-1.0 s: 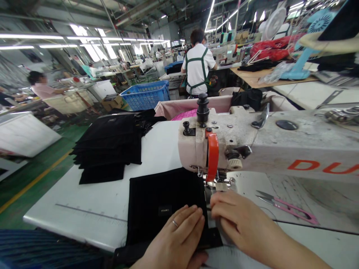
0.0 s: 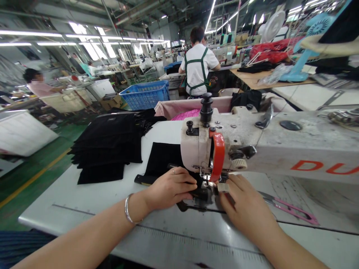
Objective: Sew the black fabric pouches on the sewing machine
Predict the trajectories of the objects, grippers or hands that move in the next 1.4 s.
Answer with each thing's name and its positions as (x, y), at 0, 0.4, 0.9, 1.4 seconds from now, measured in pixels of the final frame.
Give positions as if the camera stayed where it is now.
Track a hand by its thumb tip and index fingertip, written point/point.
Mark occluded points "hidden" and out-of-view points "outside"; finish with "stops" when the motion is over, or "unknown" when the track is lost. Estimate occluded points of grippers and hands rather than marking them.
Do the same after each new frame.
left hand: (193, 197)/(200, 188) (197, 197)/(203, 194) (199, 186)/(203, 187) (197, 181)/(202, 181)
right hand: (222, 191)/(215, 189) (212, 200)/(207, 199) (214, 193)/(205, 189) (215, 189)/(203, 183)

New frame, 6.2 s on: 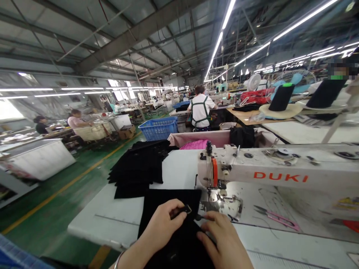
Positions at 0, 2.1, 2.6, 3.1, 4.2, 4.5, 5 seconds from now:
black fabric zipper pouch: (175, 235) (191, 255) (165, 251) (186, 219) (185, 229) (187, 249) (190, 256)
left hand: (185, 213)/(187, 214) (187, 236)/(188, 231) (190, 215)/(189, 215) (207, 191)/(207, 189) (200, 195)/(198, 192) (197, 216)/(197, 209) (201, 219)/(200, 222)

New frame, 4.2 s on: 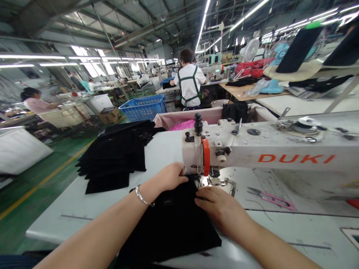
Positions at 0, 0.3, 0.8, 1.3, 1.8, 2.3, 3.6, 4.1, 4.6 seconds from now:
black fabric zipper pouch: (171, 221) (170, 254) outside (157, 250) (174, 207) (171, 202) stops
left hand: (189, 181)/(186, 178) (183, 212)/(183, 201) (186, 221)/(186, 221) (183, 201)/(181, 204) (195, 174)/(198, 173) (194, 187)/(201, 182) (190, 240)/(208, 216) (183, 217)/(194, 208) (189, 228)/(202, 226)
right hand: (209, 207)/(194, 206) (198, 221)/(193, 214) (194, 229)/(195, 232) (202, 235)/(180, 229) (208, 203)/(197, 196) (206, 209)/(195, 198) (223, 189)/(219, 185) (215, 243)/(207, 231) (213, 245)/(206, 246)

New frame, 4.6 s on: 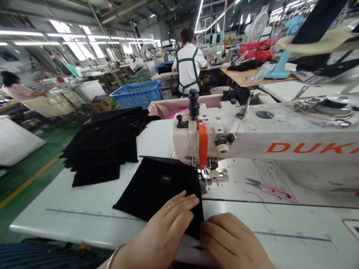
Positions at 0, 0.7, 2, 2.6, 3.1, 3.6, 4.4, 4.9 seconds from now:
black fabric zipper pouch: (163, 194) (163, 188) (165, 166) (165, 152) (165, 152) (157, 158) (172, 216) (173, 216)
left hand: (183, 221)/(196, 219) (194, 219)/(204, 203) (192, 197)/(199, 196) (193, 169)/(197, 170) (186, 169)/(195, 170) (169, 170)/(182, 166) (191, 195)/(201, 182) (147, 212)/(138, 205)
right hand: (207, 240)/(199, 240) (204, 229)/(197, 231) (204, 210)/(197, 203) (203, 193)/(196, 184) (213, 186)/(206, 182) (222, 193)/(206, 186) (207, 198)/(194, 191) (201, 204)/(209, 206)

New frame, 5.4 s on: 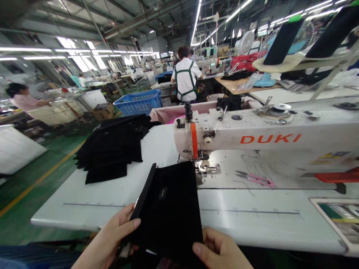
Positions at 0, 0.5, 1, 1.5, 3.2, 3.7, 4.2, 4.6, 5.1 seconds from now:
black fabric zipper pouch: (169, 203) (171, 207) (171, 207) (172, 207) hidden (172, 192) (173, 175) (174, 172) (173, 168)
left hand: (144, 212)/(147, 205) (176, 243)/(190, 220) (184, 258)/(192, 230) (188, 259)/(201, 249) unknown
right hand: (191, 243)/(199, 250) outside/(191, 253) (200, 253)/(190, 247) (197, 260)/(188, 248) unknown

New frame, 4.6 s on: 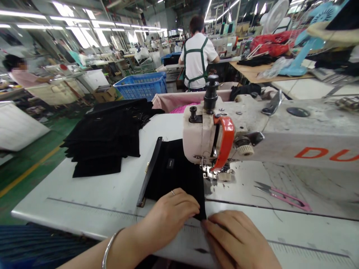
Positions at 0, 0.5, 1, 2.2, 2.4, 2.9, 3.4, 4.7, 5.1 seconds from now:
black fabric zipper pouch: (176, 175) (175, 170) (177, 157) (159, 173) (165, 218) (166, 211) (166, 203) (171, 156) (170, 162)
left hand: (193, 211)/(203, 216) (196, 221)/(205, 219) (195, 189)/(202, 189) (189, 181)/(199, 175) (192, 191)/(203, 180) (192, 183)/(201, 174) (209, 265)/(209, 221) (193, 183)/(199, 177) (197, 184)/(203, 184)
right hand: (214, 233)/(205, 228) (214, 227)/(203, 217) (211, 200)/(202, 190) (221, 183)/(218, 185) (219, 180)/(217, 181) (214, 197)/(202, 189) (234, 236)/(238, 251) (222, 184)/(214, 180) (214, 188)/(208, 185)

